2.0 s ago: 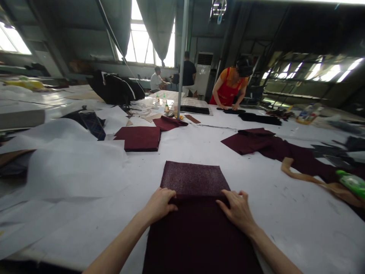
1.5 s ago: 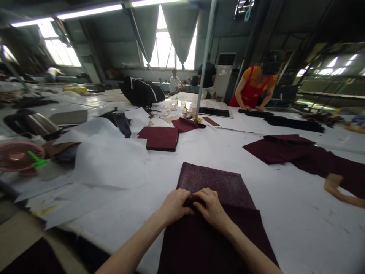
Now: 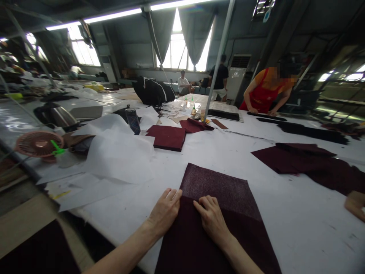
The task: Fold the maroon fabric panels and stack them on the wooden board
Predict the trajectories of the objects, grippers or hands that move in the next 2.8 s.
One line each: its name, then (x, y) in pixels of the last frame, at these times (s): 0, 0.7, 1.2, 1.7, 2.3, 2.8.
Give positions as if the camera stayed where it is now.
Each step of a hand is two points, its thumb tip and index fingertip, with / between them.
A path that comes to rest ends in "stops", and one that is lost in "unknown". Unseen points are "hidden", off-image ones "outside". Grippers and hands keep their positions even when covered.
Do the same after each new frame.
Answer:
maroon fabric panel: (211, 242) (216, 250) (221, 255) (220, 253) (221, 252) (220, 249)
left hand: (179, 203)/(185, 198) (188, 212)/(199, 203) (200, 216)/(212, 206) (217, 221)/(226, 211) (235, 227)/(245, 217) (239, 228)/(249, 219)
right hand: (200, 208)/(192, 202) (220, 212)/(210, 207) (234, 218)/(224, 211) (250, 224)/(240, 218) (263, 230)/(252, 222) (279, 236)/(268, 227)

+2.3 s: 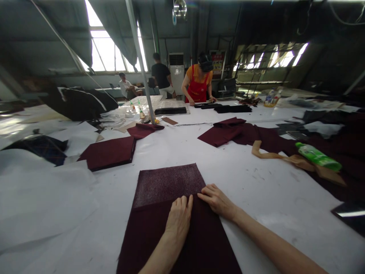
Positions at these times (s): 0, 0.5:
right hand: (204, 198)/(197, 196) (213, 197)/(206, 194)

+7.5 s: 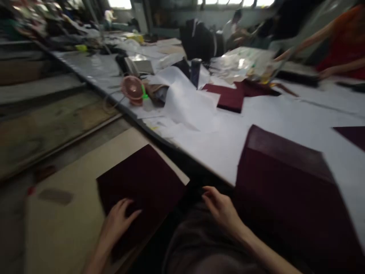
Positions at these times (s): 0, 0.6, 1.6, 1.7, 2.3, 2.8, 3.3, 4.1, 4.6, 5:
maroon fabric panel: (137, 194) (140, 197) (126, 202) (125, 204) (187, 142) stops
maroon fabric panel: (291, 209) (291, 209) (291, 209) (291, 209) (291, 209) (293, 185) (290, 180) (291, 181) (290, 182) (286, 177)
right hand: (203, 199)/(200, 190) (162, 238)/(151, 228) (129, 238)/(131, 240) (131, 246)/(132, 242) (196, 239)/(192, 223) (284, 163)/(283, 160) (280, 160)/(279, 159) (301, 168)/(305, 159) (289, 157)/(288, 152) (276, 154)/(270, 153)

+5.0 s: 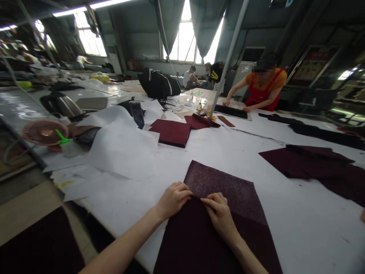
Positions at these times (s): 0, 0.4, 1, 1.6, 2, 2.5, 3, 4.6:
maroon fabric panel: (211, 244) (211, 243) (211, 243) (216, 250) (220, 254) (229, 256) (232, 257) (235, 261)
left hand: (190, 197)/(193, 196) (184, 198)/(190, 197) (183, 201)/(191, 197) (189, 204)/(197, 196) (190, 209)/(199, 199) (199, 214)/(210, 204) (212, 220)/(227, 211) (234, 228)/(245, 219)
right hand: (206, 203)/(201, 201) (208, 205)/(199, 201) (208, 207)/(198, 201) (206, 208)/(198, 201) (217, 211)/(209, 205) (234, 218)/(224, 211) (249, 224)/(239, 217) (268, 239)/(259, 227)

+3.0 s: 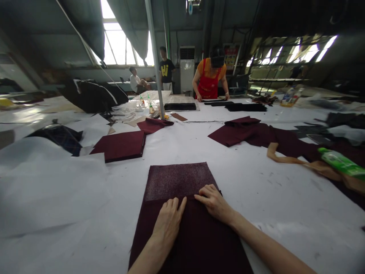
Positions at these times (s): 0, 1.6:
left hand: (174, 213)/(185, 198) (193, 208)/(200, 196)
right hand: (201, 198)/(194, 198) (215, 203)/(208, 197)

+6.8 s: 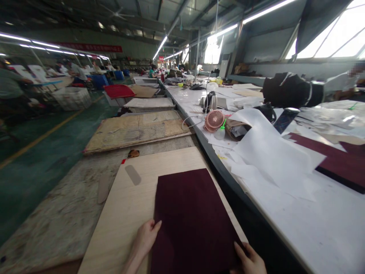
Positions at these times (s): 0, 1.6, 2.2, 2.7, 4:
maroon fabric panel: (193, 219) (233, 186) stops
right hand: (233, 241)/(235, 243) outside outside unknown

